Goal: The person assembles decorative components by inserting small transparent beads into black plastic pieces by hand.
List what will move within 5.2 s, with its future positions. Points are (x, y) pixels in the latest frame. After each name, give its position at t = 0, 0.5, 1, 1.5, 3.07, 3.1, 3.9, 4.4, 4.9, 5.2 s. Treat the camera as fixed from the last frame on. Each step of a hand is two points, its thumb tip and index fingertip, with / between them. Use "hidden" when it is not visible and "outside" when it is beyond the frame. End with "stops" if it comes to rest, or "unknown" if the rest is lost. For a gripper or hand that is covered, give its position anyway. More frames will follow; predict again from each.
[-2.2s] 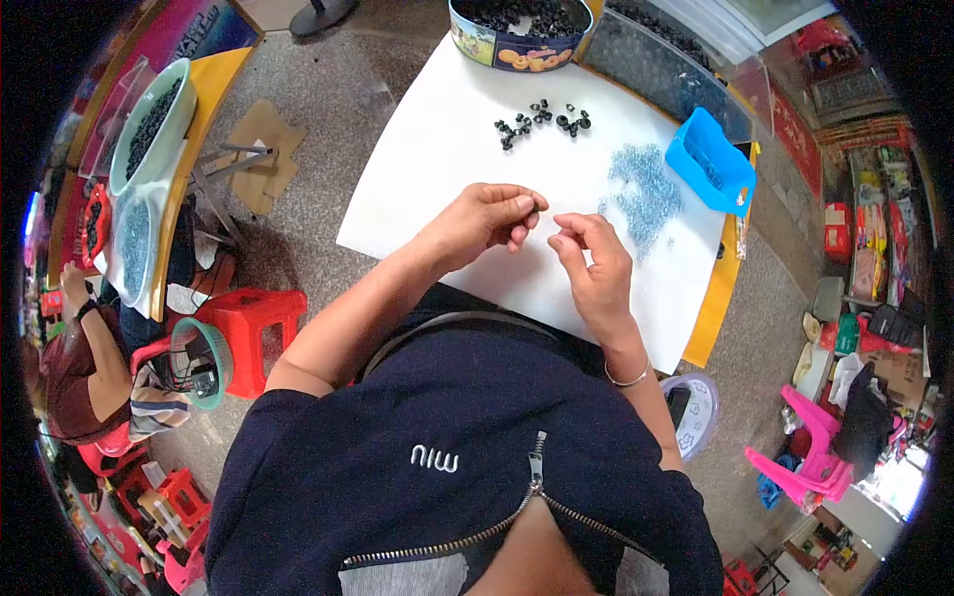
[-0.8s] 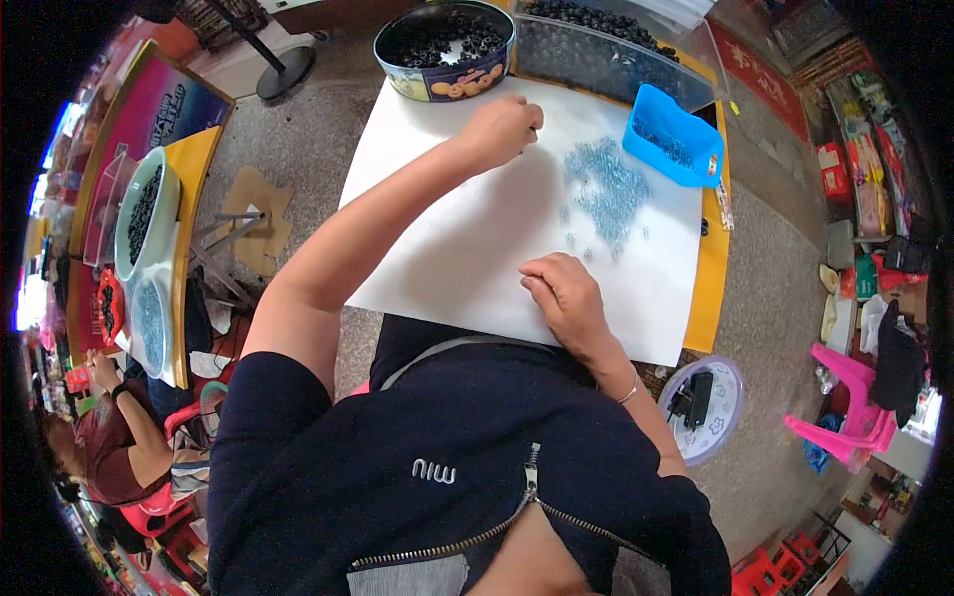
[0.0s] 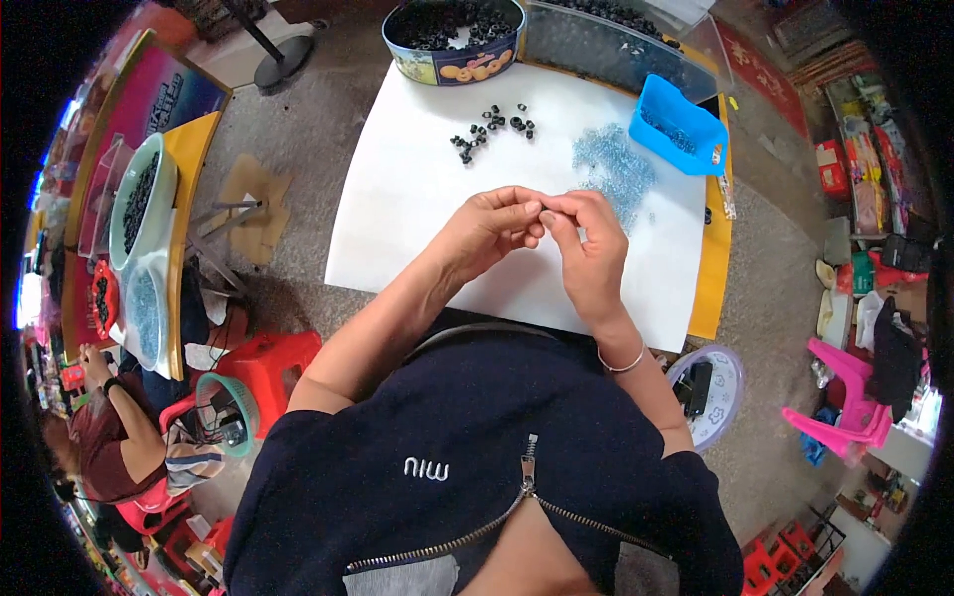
round black plastic piece: (541, 210) (535, 226) (499, 197) (500, 201) (470, 194) (472, 194) (497, 203) (501, 208) (510, 223) (515, 236)
left hand: (531, 201)/(546, 204) (527, 219)/(537, 220) (494, 200)/(497, 197) (496, 199)/(499, 194) (463, 190)/(477, 185) (465, 192)/(479, 187) (497, 201)/(506, 192) (500, 204)/(511, 202) (503, 218)/(516, 219) (509, 231)/(520, 236)
right hand: (552, 215)/(552, 204) (541, 228)/(543, 222) (528, 198)/(523, 186) (597, 168)/(596, 165) (529, 193)/(526, 182) (527, 193)/(524, 182) (518, 205)/(518, 198) (516, 212)/(519, 205) (521, 226)/(527, 226) (517, 243)/(527, 244)

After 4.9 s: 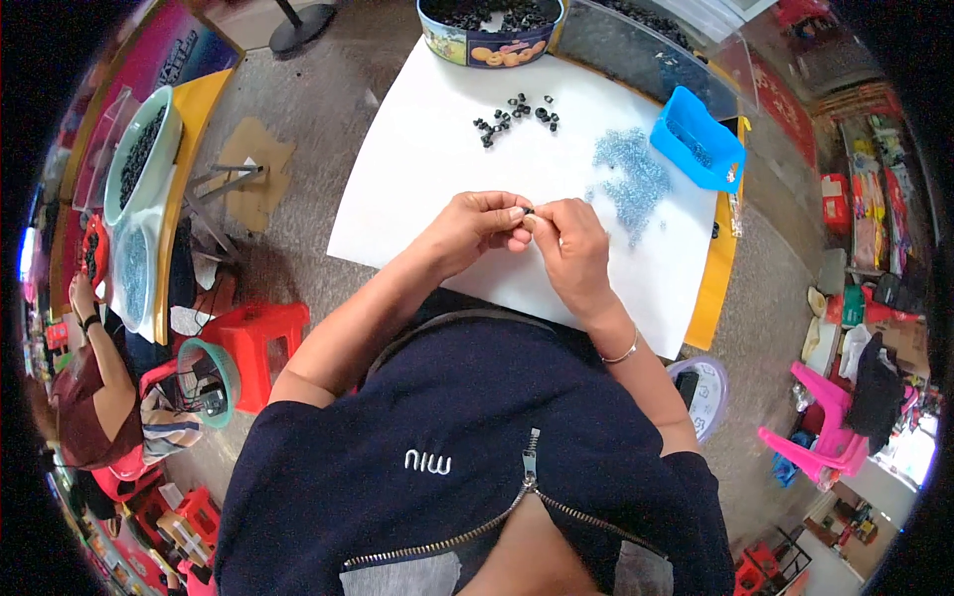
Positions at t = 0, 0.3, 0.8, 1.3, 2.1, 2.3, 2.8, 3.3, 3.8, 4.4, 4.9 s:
round black plastic piece: (528, 213) (529, 226) (528, 215) (557, 117) hidden hidden hidden hidden hidden hidden hidden
round black plastic piece: (541, 113) (541, 113) (541, 113) (541, 113) (541, 113) (538, 111) (559, 174) (529, 208) (527, 209) (526, 207) (542, 196)
small transparent bead: hidden hidden hidden hidden hidden hidden hidden hidden (601, 183) (610, 175) (550, 197)
left hand: (517, 207)/(529, 210) (522, 221)/(531, 227) (525, 207)/(535, 216) (554, 117)/(556, 119) (536, 112)/(538, 108) (531, 118)/(535, 111) (548, 162)/(566, 168) (523, 204)/(529, 205) (521, 203)/(530, 204) (518, 201)/(528, 199) (537, 189)/(546, 188)
right hand: (536, 217)/(542, 218) (530, 233)/(540, 236) (533, 226)/(536, 221) (546, 226)/(548, 223) (545, 238)/(547, 234) (551, 241)/(554, 238) (580, 202)/(582, 189) (603, 223)/(604, 220) (609, 188)/(607, 183) (621, 175)/(613, 177) (559, 197)/(555, 207)

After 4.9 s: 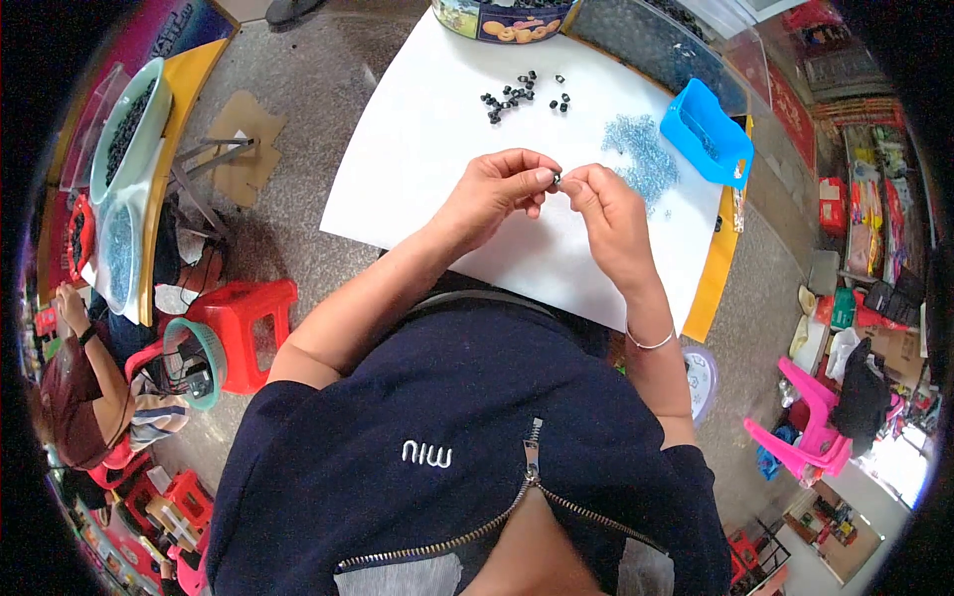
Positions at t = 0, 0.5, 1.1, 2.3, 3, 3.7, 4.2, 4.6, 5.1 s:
round black plastic piece: (553, 179) (537, 195) (487, 159) hidden hidden (560, 180) (564, 193) (560, 196) (548, 209)
small black plastic insert: hidden hidden hidden hidden hidden (599, 193) (575, 194) (567, 198) hidden
left hand: (547, 171)/(556, 171) (530, 188)/(539, 191) (476, 151)/(492, 152) (486, 122)/(509, 126) (488, 120)/(508, 124) (551, 173)/(562, 170) (555, 187)/(567, 188) (552, 189)/(560, 190) (543, 205)/(549, 204)
right hand: (570, 181)/(564, 191) (545, 195)/(558, 203) (518, 107)/(518, 107) (511, 150)/(531, 139) (526, 144)/(532, 135) (606, 202)/(602, 185) (578, 202)/(579, 191) (572, 207)/(576, 197) (553, 218)/(561, 214)

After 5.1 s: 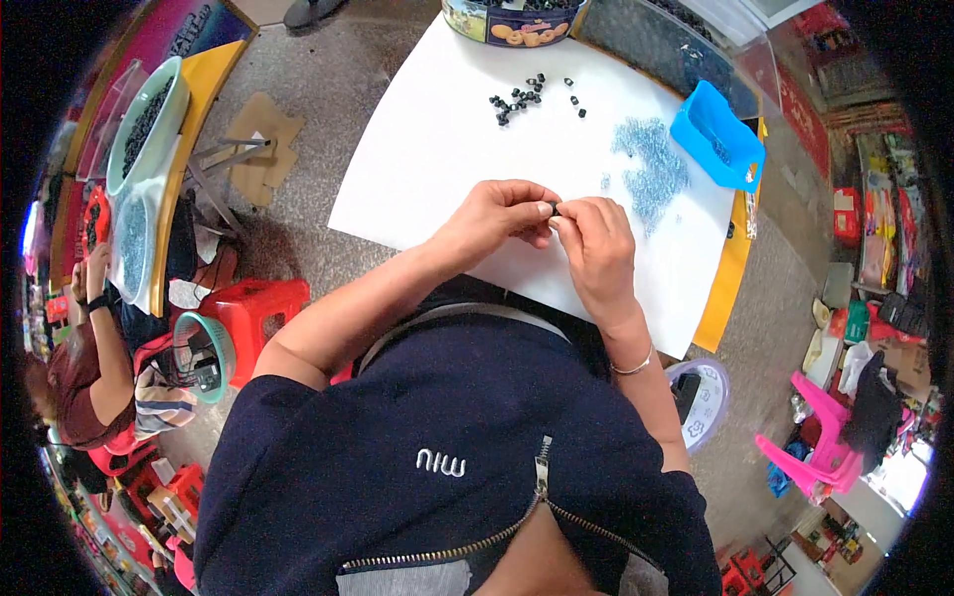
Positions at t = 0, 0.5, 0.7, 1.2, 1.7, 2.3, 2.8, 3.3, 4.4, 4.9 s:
round cookie tin: (513, 19) (513, 19) (513, 19) (513, 19) (513, 19) (518, 4) outside outside outside outside
round black plastic piece: (555, 210) (554, 225) (554, 185) (584, 120) outside hidden hidden hidden hidden hidden
handful of black plastic pieces: hidden hidden hidden hidden hidden hidden hidden hidden (469, 13) (563, 67)
left hand: (550, 206)/(557, 206) (555, 218)/(565, 230) (551, 180)/(569, 193) (578, 114)/(595, 124) outside outside outside outside outside outside
right hand: (560, 219)/(568, 215) (552, 235)/(565, 229) (566, 230)/(575, 226) (563, 230)/(566, 228) (568, 235)/(575, 233) (560, 213)/(566, 211) (551, 147)/(552, 147) (552, 94)/(549, 88) (455, 14)/(465, 9) (553, 48)/(552, 60)

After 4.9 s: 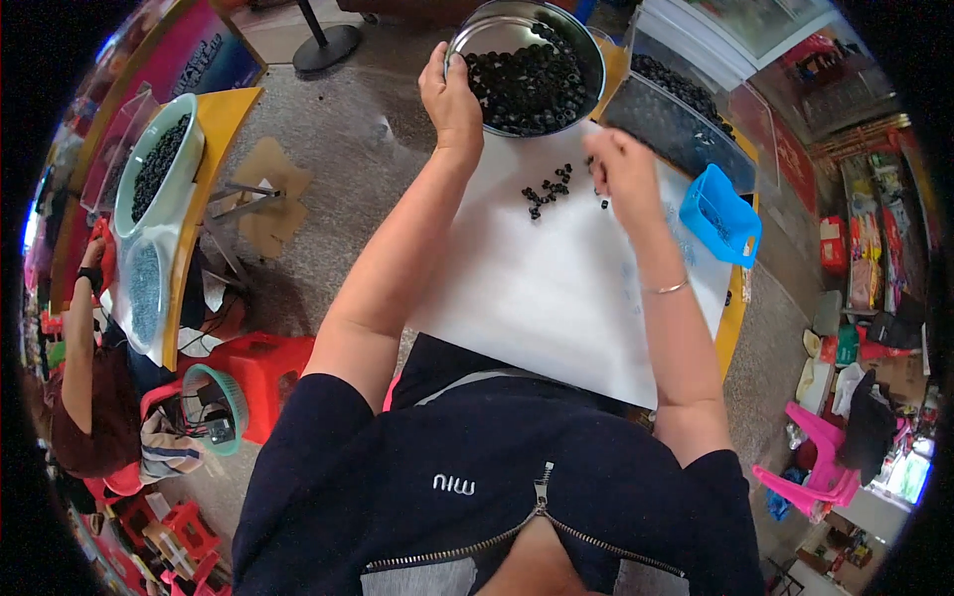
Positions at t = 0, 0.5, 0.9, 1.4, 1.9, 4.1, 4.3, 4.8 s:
round cookie tin: (525, 69) (532, 71) (536, 70) (531, 66) (526, 68) (528, 97) stops
handful of black plastic pieces: (595, 161) (578, 189) hidden hidden hidden hidden hidden hidden
left hand: (456, 58)/(448, 46) (465, 61)/(454, 48) (473, 64)/(460, 48) (469, 63)/(458, 48) (462, 61)/(450, 50) (535, 91)/(514, 75) (529, 87)/(511, 76) (519, 55)/(516, 66)
right hand: (587, 142)/(585, 152) (567, 182)/(577, 174) (553, 122)/(564, 109) (502, 115)/(527, 84) (506, 96)/(517, 86) (542, 86)/(552, 76) (532, 94)/(539, 89) (527, 49)/(514, 55)

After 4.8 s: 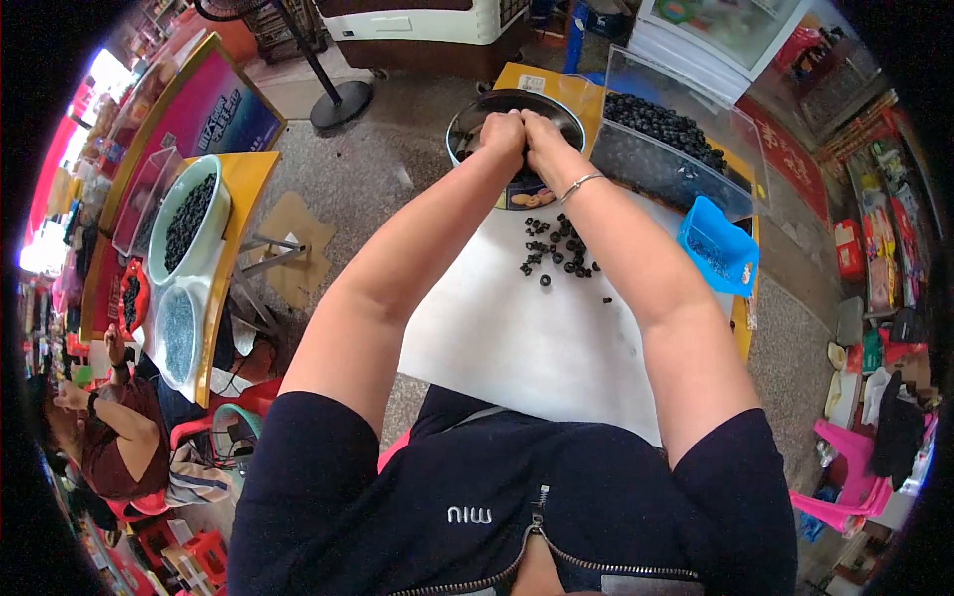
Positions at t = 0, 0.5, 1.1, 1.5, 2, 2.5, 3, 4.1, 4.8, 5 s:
heap of black plastic pieces: (523, 134) (562, 116) (576, 228) (579, 235) (586, 250) (568, 242) stops
round black plastic piece: hidden hidden hidden hidden hidden (634, 323) (634, 323) (636, 320) (617, 279) (608, 262)
left hand: (512, 110)/(512, 121) (550, 90)/(549, 91) (573, 201)/(576, 198) (577, 204)/(580, 201) (583, 209)/(588, 205) (590, 426)/(606, 417) (553, 448)/(551, 440) (564, 381)/(568, 364) (548, 386)/(563, 365) (545, 392)/(561, 369)
right hand: (515, 105)/(505, 112) (568, 94)/(558, 99) (587, 203)/(581, 200) (587, 209)/(584, 202) (596, 211)/(594, 201) (673, 293)/(664, 280) (609, 463)/(605, 461) (646, 310)/(646, 299) (616, 273)/(619, 265) (607, 265)/(608, 256)

